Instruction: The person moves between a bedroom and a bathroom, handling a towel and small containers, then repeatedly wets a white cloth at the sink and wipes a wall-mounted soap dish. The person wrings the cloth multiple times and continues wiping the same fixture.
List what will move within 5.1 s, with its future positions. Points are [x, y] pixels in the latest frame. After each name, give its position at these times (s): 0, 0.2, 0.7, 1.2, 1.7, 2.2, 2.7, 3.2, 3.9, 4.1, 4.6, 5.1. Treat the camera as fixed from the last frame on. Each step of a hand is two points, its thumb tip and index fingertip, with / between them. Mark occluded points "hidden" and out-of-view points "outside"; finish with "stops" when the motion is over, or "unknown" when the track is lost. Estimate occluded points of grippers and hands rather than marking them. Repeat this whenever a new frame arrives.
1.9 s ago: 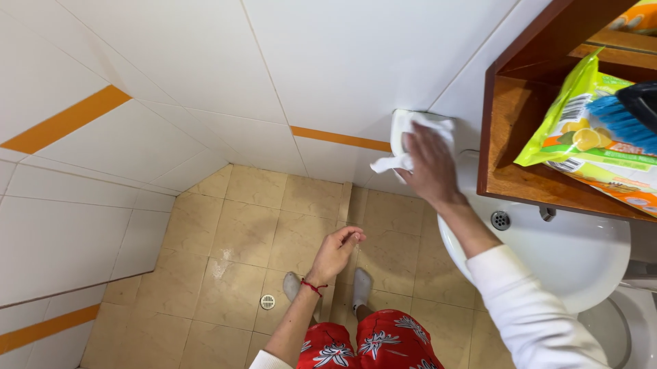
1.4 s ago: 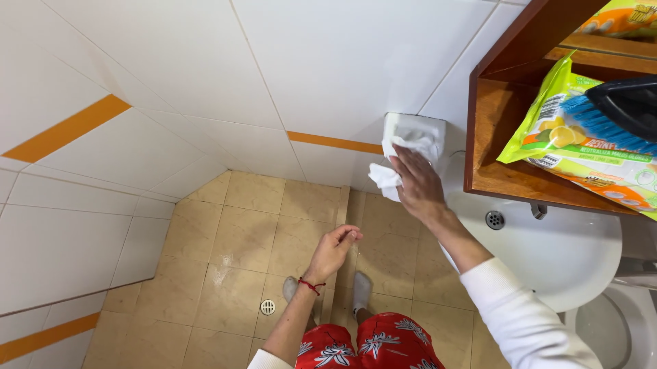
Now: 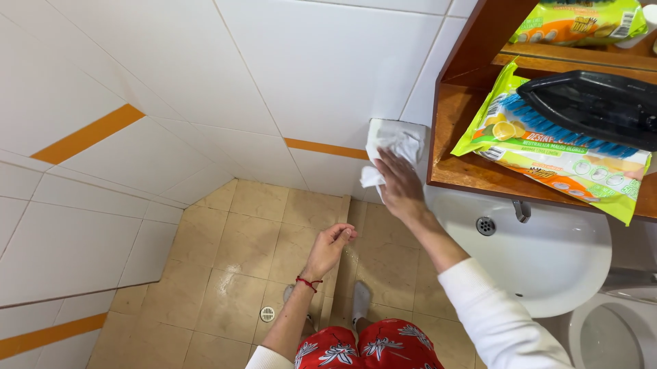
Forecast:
white cloth: [390, 160] [394, 166] [334, 218] [299, 253] [225, 243] [221, 250] [267, 254] [369, 298] [484, 343] [534, 363] [516, 293] [474, 243]
left hand: [348, 230]/[354, 229] [345, 232]/[350, 230] [305, 234]/[300, 211] [256, 231]/[268, 226] [224, 230]/[232, 224] [197, 231]/[200, 230] [265, 272]/[277, 249] [329, 287]/[338, 280] [476, 318]/[470, 313] [529, 345]/[520, 338] [510, 279]/[509, 270] [493, 225]/[471, 221]
right hand: [384, 176]/[379, 155] [393, 171]/[394, 152] [348, 203]/[341, 198] [334, 243]/[319, 239] [243, 230]/[252, 208] [233, 203]/[232, 205] [286, 211]/[284, 210] [471, 306]/[466, 292] [530, 353]/[522, 345] [585, 362]/[570, 352] [566, 314]/[541, 293] [525, 239]/[523, 231]

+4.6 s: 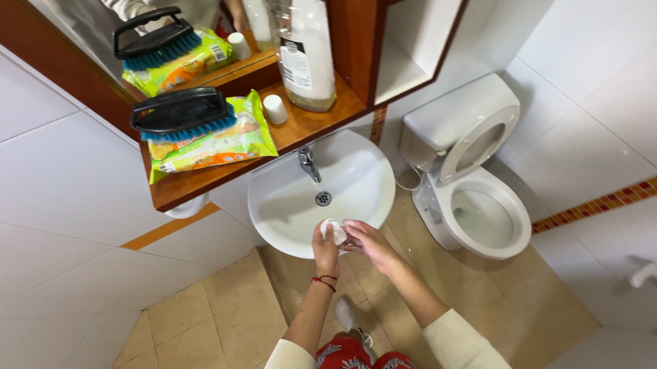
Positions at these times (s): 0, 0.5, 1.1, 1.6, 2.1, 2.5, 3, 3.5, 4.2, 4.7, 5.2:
white cloth: [335, 232] [306, 218] [309, 205] [320, 183] [319, 181] [321, 186] [316, 186] [315, 183] [320, 190] [315, 194] [317, 186]
left hand: [329, 225]/[331, 220] [302, 198]/[301, 204] [306, 199]/[310, 198] [312, 182]/[313, 180] [316, 184]/[313, 181] [311, 186]/[314, 187] [324, 199]/[313, 199] [322, 185]/[309, 183] [309, 185]/[313, 185] [306, 190]/[308, 188] [317, 187]/[307, 183]
right hand: [355, 223]/[346, 220] [322, 193]/[325, 188] [303, 148]/[300, 141] [328, 159]/[326, 156] [322, 175]/[321, 171] [321, 174]/[321, 176] [319, 178]/[317, 181] [314, 181]/[314, 183] [321, 177]/[319, 178] [316, 184]/[312, 191] [312, 181]/[311, 189]

